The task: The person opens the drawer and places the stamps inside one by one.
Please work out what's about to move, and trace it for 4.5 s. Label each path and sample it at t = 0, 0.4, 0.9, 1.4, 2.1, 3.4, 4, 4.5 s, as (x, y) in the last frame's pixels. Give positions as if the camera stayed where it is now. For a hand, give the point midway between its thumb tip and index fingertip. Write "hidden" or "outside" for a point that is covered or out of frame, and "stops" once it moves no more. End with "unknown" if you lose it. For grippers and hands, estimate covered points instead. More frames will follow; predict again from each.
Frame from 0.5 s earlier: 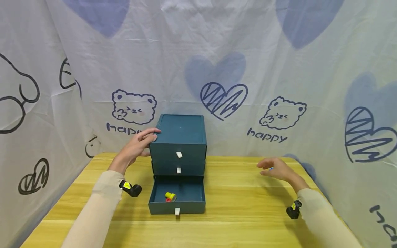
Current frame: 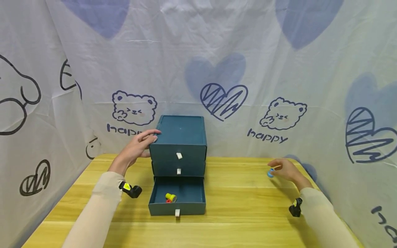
small blue stamp: (271, 173) (271, 173) (268, 175) (264, 179) (259, 178) (228, 182) (213, 186) (202, 188)
right hand: (264, 167) (265, 168) (263, 171) (259, 175) (254, 176) (224, 179) (210, 184) (200, 186)

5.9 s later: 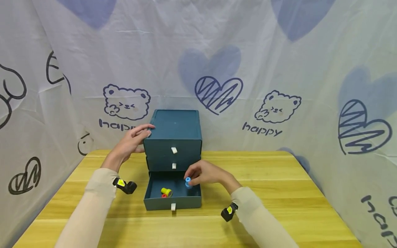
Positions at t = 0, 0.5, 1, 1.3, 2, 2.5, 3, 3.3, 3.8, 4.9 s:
small blue stamp: (188, 182) (184, 189) (184, 189) (184, 189) (184, 189) (184, 189) (184, 189) (184, 189) (184, 189) hidden
teal drawer with white pull tab: (174, 194) (174, 194) (174, 194) (174, 194) (174, 194) (173, 195) (173, 194) (173, 193) (173, 190) (174, 182)
right hand: (186, 179) (186, 177) (186, 180) (183, 188) (177, 207) (172, 208) (172, 205) (172, 203) (172, 196) (172, 183)

